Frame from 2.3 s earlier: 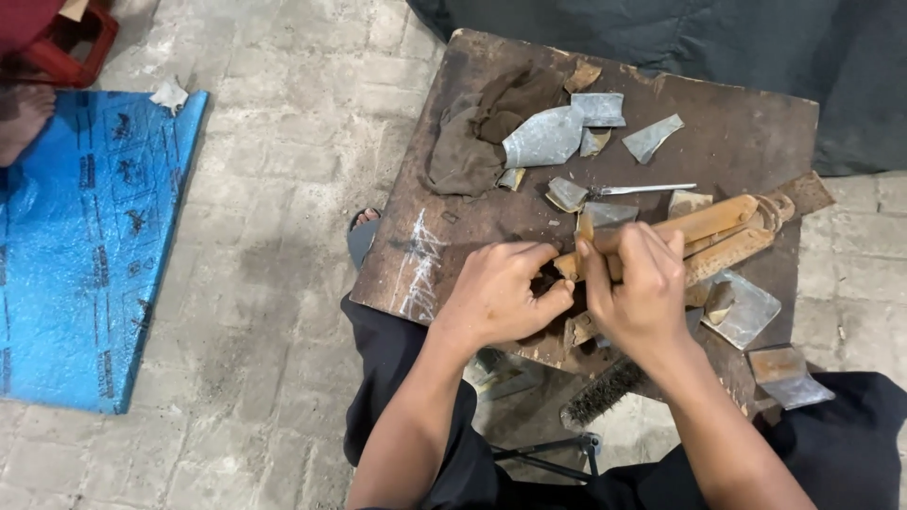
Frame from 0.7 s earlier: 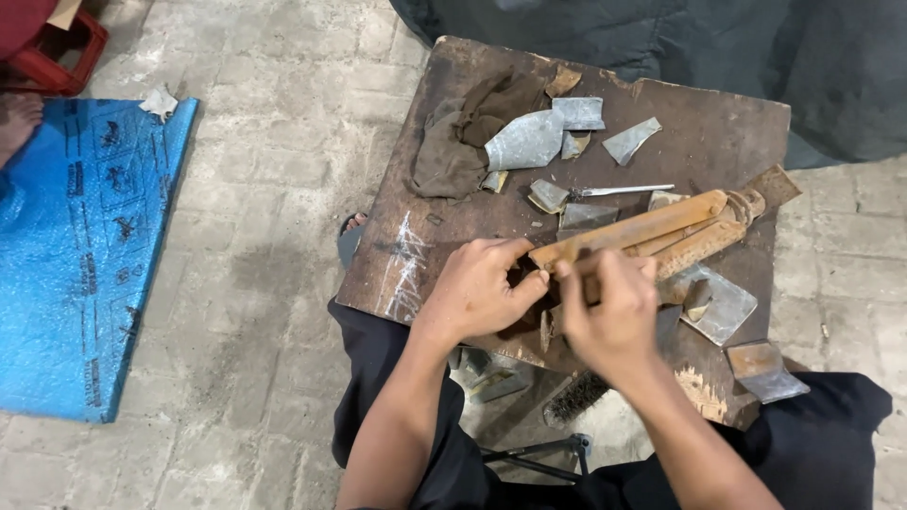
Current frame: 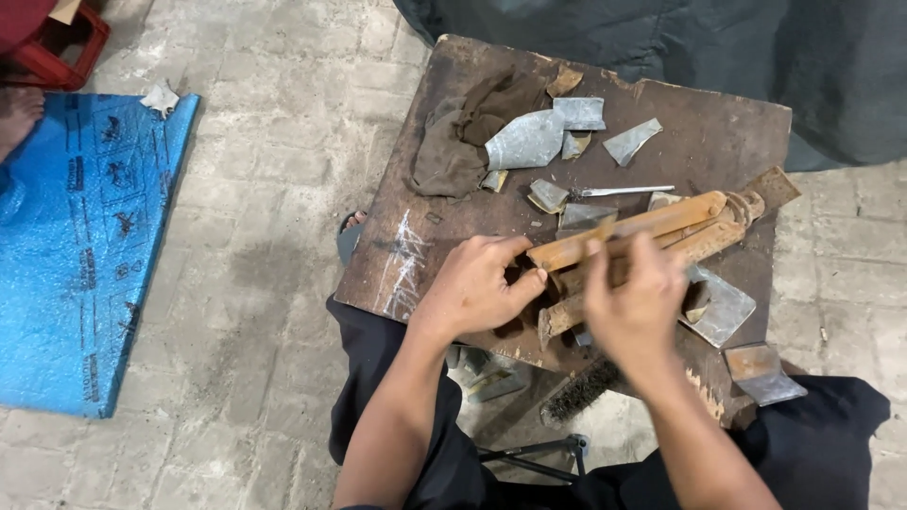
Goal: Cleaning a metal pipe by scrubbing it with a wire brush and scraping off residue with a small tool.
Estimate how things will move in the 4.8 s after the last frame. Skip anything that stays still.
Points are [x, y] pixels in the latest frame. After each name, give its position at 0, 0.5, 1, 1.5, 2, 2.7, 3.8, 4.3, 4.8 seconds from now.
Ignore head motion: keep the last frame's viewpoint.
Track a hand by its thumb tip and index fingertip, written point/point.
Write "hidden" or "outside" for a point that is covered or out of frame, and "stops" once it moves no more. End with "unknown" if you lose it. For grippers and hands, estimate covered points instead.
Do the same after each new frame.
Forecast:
rusty metal pipe with side brackets: [638, 239] [637, 242] [636, 238] [638, 238] [638, 239] [635, 239] [633, 247] [650, 271] [655, 272]
small folded brown sandpaper piece: [604, 231] [563, 249] [582, 238] [602, 231] [561, 248] [566, 250] [647, 206] [671, 226] [672, 231]
left hand: [538, 279]/[528, 270] [540, 281]/[528, 270] [537, 281]/[526, 273] [539, 284]/[529, 272] [541, 284]/[530, 270] [539, 284]/[530, 270] [544, 292]/[529, 269] [572, 331]/[548, 304] [579, 341]/[544, 301]
right hand: [586, 244]/[594, 257] [561, 255]/[571, 269] [577, 247]/[588, 259] [587, 243]/[599, 255] [560, 255]/[572, 268] [560, 255]/[574, 271] [630, 218]/[645, 232] [658, 242]/[671, 247] [667, 239]/[676, 262]

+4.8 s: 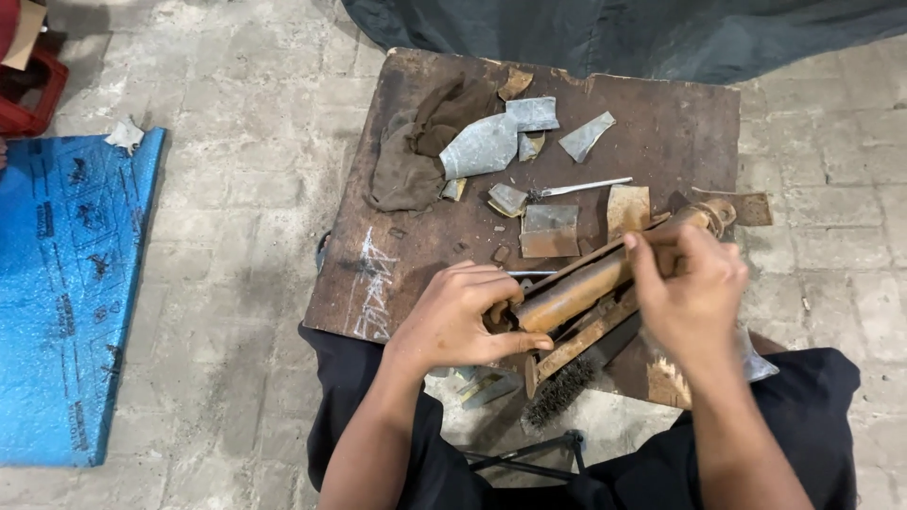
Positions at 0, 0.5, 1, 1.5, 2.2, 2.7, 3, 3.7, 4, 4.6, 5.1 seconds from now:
rusty metal pipe with side brackets: [616, 272] [612, 265] [613, 261] [611, 259] [603, 255] [607, 256] stops
small folded brown sandpaper piece: [633, 227] [601, 240] [573, 251] [558, 255] [614, 217] [580, 231] [644, 196] [551, 270] [630, 216] [559, 265] [554, 266]
left hand: [547, 349]/[511, 311] [544, 339]/[513, 304] [540, 324]/[509, 295] [536, 323]/[508, 296] [531, 312]/[503, 290] [532, 315]/[504, 291] [535, 322]/[506, 296] [542, 336]/[507, 308] stops
right hand: [630, 236]/[640, 258] [594, 254]/[600, 263] [573, 260]/[585, 271] [563, 261]/[581, 276] [602, 228]/[607, 242] [580, 243]/[591, 248] [631, 211]/[644, 225] [553, 270]/[587, 298] [624, 230]/[634, 244] [568, 271]/[583, 284] [567, 271]/[585, 281]

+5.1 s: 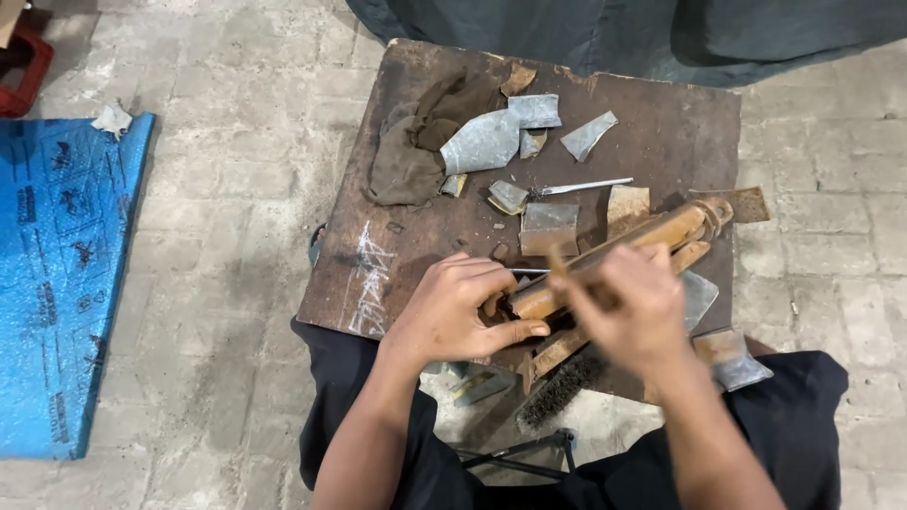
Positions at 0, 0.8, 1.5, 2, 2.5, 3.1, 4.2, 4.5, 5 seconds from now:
small folded brown sandpaper piece: [557, 262] [581, 245] [648, 203] [702, 197] [663, 209] [639, 214] [562, 255] [625, 225] [572, 247]
right hand: [570, 268]/[587, 278] [586, 249]/[600, 268] [640, 217]/[646, 235] [695, 211]/[708, 219] [673, 226]/[679, 210] [637, 226]/[644, 234] [581, 262]/[586, 272] [621, 236]/[625, 250] [583, 247]/[587, 255]

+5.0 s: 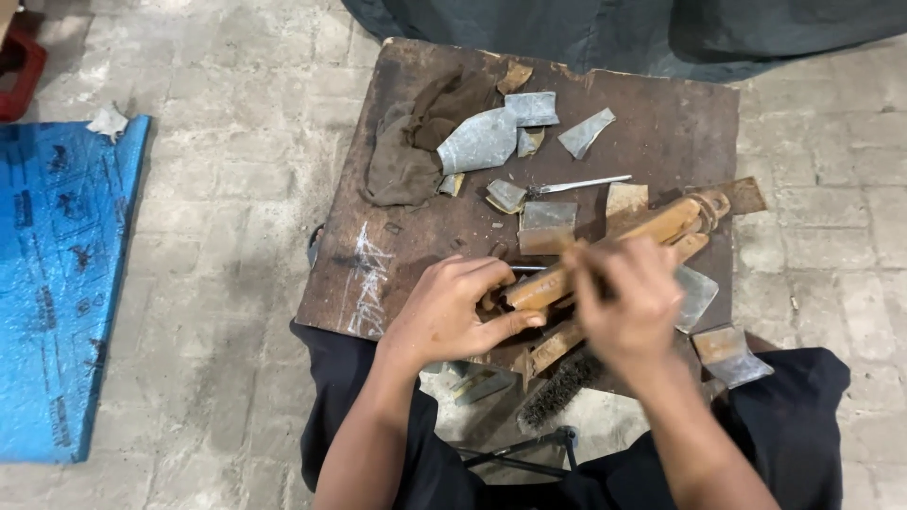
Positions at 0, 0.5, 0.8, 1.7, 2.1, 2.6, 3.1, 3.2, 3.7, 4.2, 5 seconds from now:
small folded brown sandpaper piece: [568, 246] [535, 259] [565, 245] [532, 268] [560, 255] [531, 267] [544, 265] [606, 230] [626, 224] [629, 218] [620, 210]
left hand: [538, 325]/[511, 292] [534, 319]/[509, 291] [535, 321]/[512, 292] [539, 339]/[513, 305] [538, 337]/[512, 301] [535, 345]/[512, 306] [537, 348]/[513, 312] [537, 346]/[515, 310] [536, 347]/[515, 307] [533, 324]/[507, 296] [519, 304]/[499, 281]
right hand: [580, 246]/[583, 254] [553, 262]/[559, 270] [573, 250]/[580, 257] [553, 272]/[557, 280] [570, 265]/[575, 276] [550, 278]/[555, 284] [567, 271]/[573, 282] [605, 247]/[616, 259] [622, 239]/[633, 251] [627, 231]/[631, 243] [617, 218]/[630, 223]

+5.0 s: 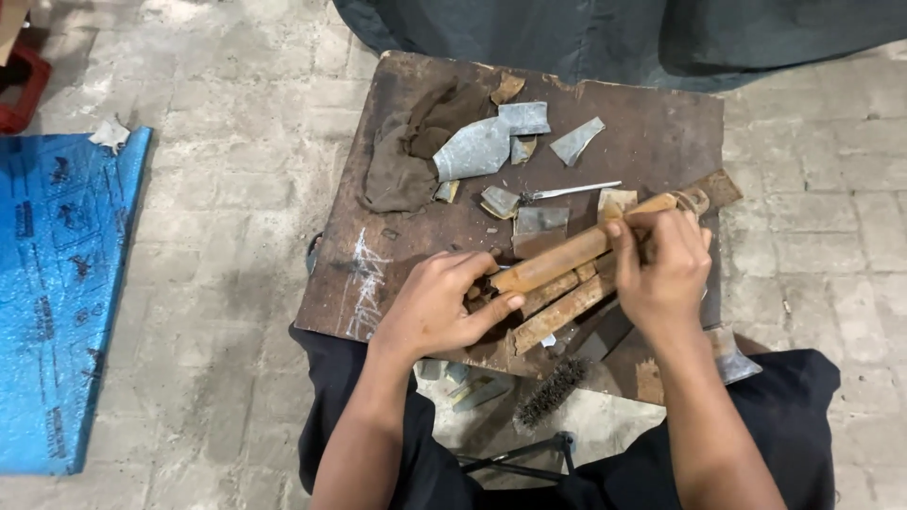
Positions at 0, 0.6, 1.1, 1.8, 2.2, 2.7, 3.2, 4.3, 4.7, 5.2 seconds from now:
small folded brown sandpaper piece: [611, 214] [559, 254] [538, 261] [596, 225] [597, 225] [615, 219] [625, 220] [633, 206] [639, 208] [620, 221]
left hand: [514, 303]/[495, 282] [510, 304]/[494, 284] [507, 301]/[494, 280] [508, 296]/[491, 280] [509, 296]/[491, 282] [505, 293]/[488, 279] [511, 302]/[494, 284] [524, 321]/[502, 301] [519, 324]/[502, 298] [520, 330]/[502, 305]
right hand: [609, 222]/[620, 227] [563, 256]/[580, 256] [551, 260]/[568, 256] [597, 233]/[637, 244] [597, 234]/[641, 242] [616, 222]/[653, 235] [622, 234]/[658, 251] [633, 217]/[664, 248] [644, 211]/[667, 230] [623, 222]/[644, 250]

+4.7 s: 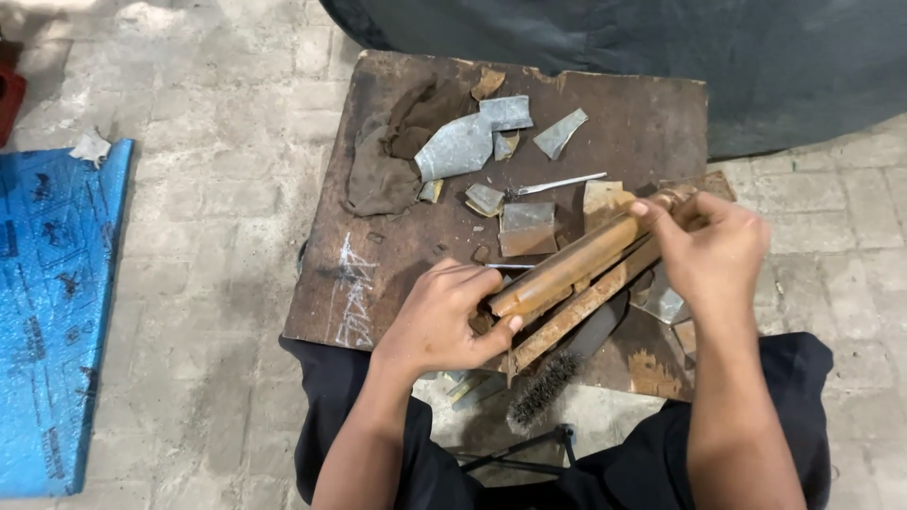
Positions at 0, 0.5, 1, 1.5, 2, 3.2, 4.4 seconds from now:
rusty metal pipe with side brackets: [591, 256] [590, 260] [600, 270] [597, 277] [601, 268] [594, 264] [589, 263]
small folded brown sandpaper piece: [628, 203] [610, 217] [564, 223] [558, 217] [692, 194] [659, 214] [600, 239]
left hand: [511, 324]/[492, 299] [512, 331]/[493, 306] [519, 351]/[498, 318] [521, 366]/[496, 332] [518, 347]/[497, 317] [518, 338]/[498, 314] [519, 337]/[493, 315]
right hand: [633, 206]/[657, 224] [612, 218]/[635, 245] [643, 212]/[663, 210] [556, 225]/[583, 216] [703, 205]/[697, 182] [653, 221]/[663, 217] [615, 261]/[608, 256]

